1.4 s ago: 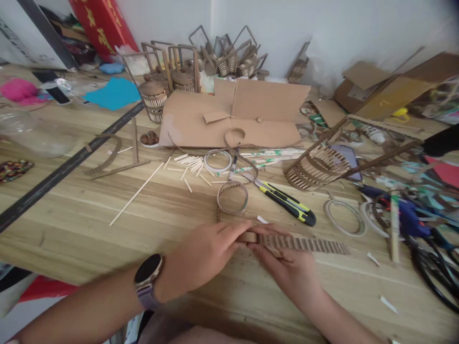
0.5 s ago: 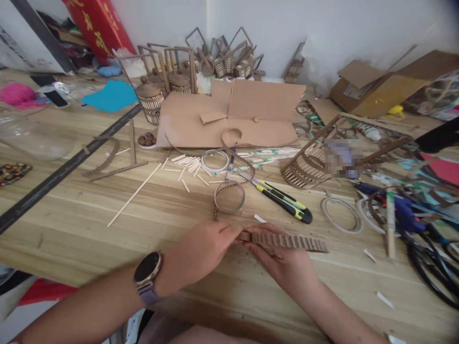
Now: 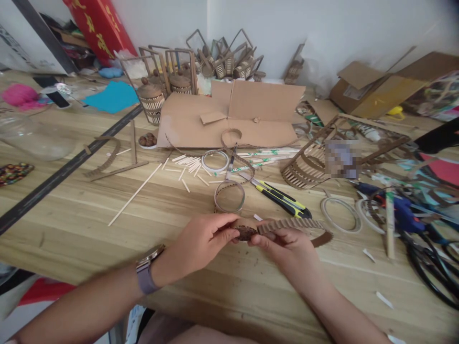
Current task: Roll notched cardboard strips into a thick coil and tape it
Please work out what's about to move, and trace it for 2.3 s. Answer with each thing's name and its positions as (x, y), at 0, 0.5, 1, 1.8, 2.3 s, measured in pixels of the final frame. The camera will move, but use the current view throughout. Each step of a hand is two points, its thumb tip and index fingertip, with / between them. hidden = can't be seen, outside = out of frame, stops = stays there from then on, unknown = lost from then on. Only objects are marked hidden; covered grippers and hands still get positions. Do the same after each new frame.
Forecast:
notched cardboard strip coil: (246, 230) (244, 234) (245, 231) (241, 231) (229, 223)
left hand: (237, 229)/(240, 234) (231, 235)/(243, 233) (237, 232)/(249, 224) (245, 243)/(250, 211) (234, 234)/(237, 216)
right hand: (249, 235)/(249, 242) (250, 238)/(242, 243) (249, 237)/(246, 242) (243, 235)/(245, 249) (242, 235)/(237, 238)

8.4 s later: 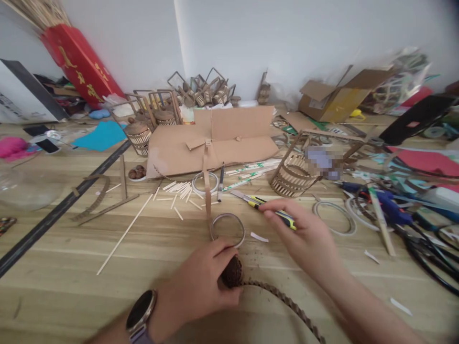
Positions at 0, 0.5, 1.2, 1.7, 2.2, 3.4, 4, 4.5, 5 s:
notched cardboard strip coil: (232, 272) (230, 271) (234, 273) (230, 266) (234, 268) (238, 274) (239, 278) (233, 257) (237, 256)
thin roll of double-sided tape: (228, 230) (228, 230) (228, 230) (228, 230) (228, 230) (228, 227) (228, 227) (240, 229) (240, 229)
small white piece of tape: hidden hidden hidden hidden hidden (243, 243) (246, 245) (260, 247) (244, 253)
left hand: (238, 289)/(243, 259) (233, 285)/(241, 259) (237, 291)/(242, 257) (231, 280)/(238, 249) (231, 282)/(240, 248) (234, 290)/(246, 255) (234, 294)/(246, 260) (238, 275)/(240, 241) (236, 271)/(241, 237)

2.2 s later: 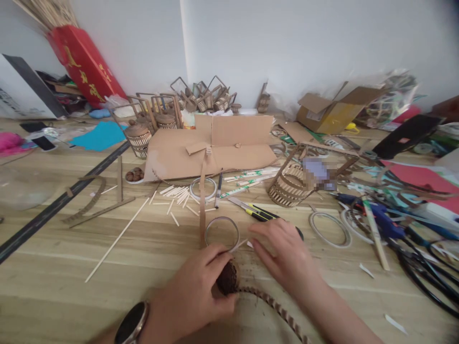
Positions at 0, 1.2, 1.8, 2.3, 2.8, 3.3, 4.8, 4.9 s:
notched cardboard strip coil: (228, 278) (232, 285) (233, 290) (227, 267) (232, 265) (230, 264) (231, 274) (230, 273)
thin roll of double-sided tape: (222, 235) (224, 236) (224, 236) (236, 238) stops
small white piece of tape: hidden (239, 253) (241, 254) (256, 258) (239, 264) (232, 260) hidden hidden
left hand: (225, 293)/(235, 257) (228, 302)/(241, 266) (228, 306)/(241, 271) (232, 285)/(235, 249) (230, 281)/(236, 246) (239, 289)/(243, 253) (240, 299)/(243, 266) (238, 295)/(240, 265)
right hand: (253, 237)/(246, 231) (240, 251)/(257, 240) (244, 251)/(259, 241) (262, 257)/(265, 245) (249, 260)/(248, 256) (256, 257)/(245, 255) (237, 264)/(232, 261) (235, 267)/(230, 259)

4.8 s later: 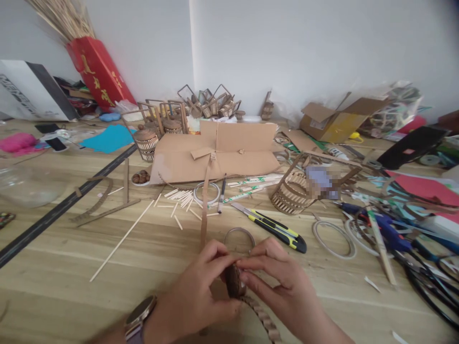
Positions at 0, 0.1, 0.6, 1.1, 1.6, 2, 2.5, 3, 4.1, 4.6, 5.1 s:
notched cardboard strip coil: (234, 280) (233, 279) (234, 279) (229, 268) (230, 272) (230, 274) (232, 275) (230, 272) (229, 272) (231, 274) (231, 276)
small white piece of tape: hidden hidden (241, 274) (234, 260) (235, 260) (235, 263) (236, 264) (235, 261) hidden hidden hidden
left hand: (242, 306)/(245, 272) (240, 302)/(243, 271) (230, 296)/(247, 263) (217, 278)/(236, 252) (220, 280)/(237, 253) (221, 283)/(238, 254) (221, 284)/(240, 256) (219, 280)/(236, 253) (216, 283)/(235, 255) (218, 283)/(236, 257) (219, 285)/(236, 258)
right hand: (239, 269)/(235, 266) (238, 273)/(233, 265) (240, 284)/(233, 266) (243, 267)/(236, 271) (241, 265)/(236, 274) (240, 267)/(237, 276) (242, 268)/(236, 278) (240, 266)/(236, 274) (241, 264)/(236, 274) (242, 264)/(237, 274) (242, 265)/(239, 277)

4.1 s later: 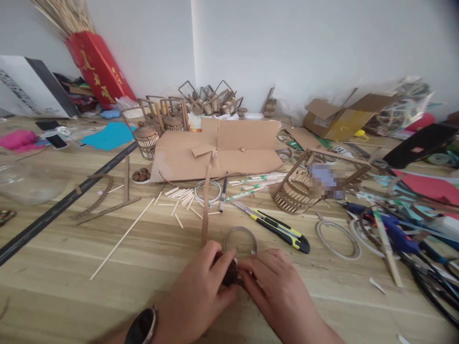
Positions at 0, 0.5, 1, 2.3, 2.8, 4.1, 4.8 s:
small white piece of tape: hidden hidden hidden (243, 266) (320, 229) hidden hidden
left hand: (217, 282)/(237, 255) (220, 282)/(237, 256) (220, 285)/(238, 258) (222, 289)/(237, 263) (221, 292)/(238, 262) (220, 282)/(234, 254) (232, 271)/(239, 261)
right hand: (243, 265)/(238, 274) (244, 265)/(239, 274) (243, 265)/(241, 278) (258, 264)/(253, 273) (321, 227)/(321, 228) (266, 252)/(261, 250) (234, 283)/(247, 293)

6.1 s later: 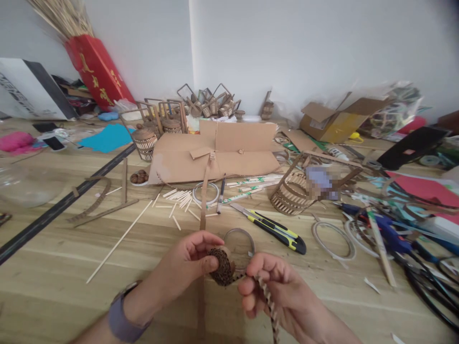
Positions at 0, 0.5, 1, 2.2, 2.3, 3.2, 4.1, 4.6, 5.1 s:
notched cardboard strip coil: (222, 266) (232, 286) (236, 295) (234, 264) (234, 263) (235, 261) (235, 257) (233, 264) (220, 255)
left hand: (224, 261)/(222, 246) (233, 286)/(230, 264) (237, 294)/(236, 267) (228, 266)/(231, 262) (227, 264)/(229, 268) (225, 265)/(231, 249) (241, 287)/(230, 238) (234, 283)/(236, 245) (212, 259)/(226, 238)
right hand: (257, 283)/(250, 275) (259, 273)/(246, 276) (248, 278)/(236, 283) (241, 260)/(247, 271) (240, 261)/(247, 273) (243, 261)/(245, 269) (248, 275)/(239, 259) (249, 294)/(237, 280) (263, 285)/(243, 276)

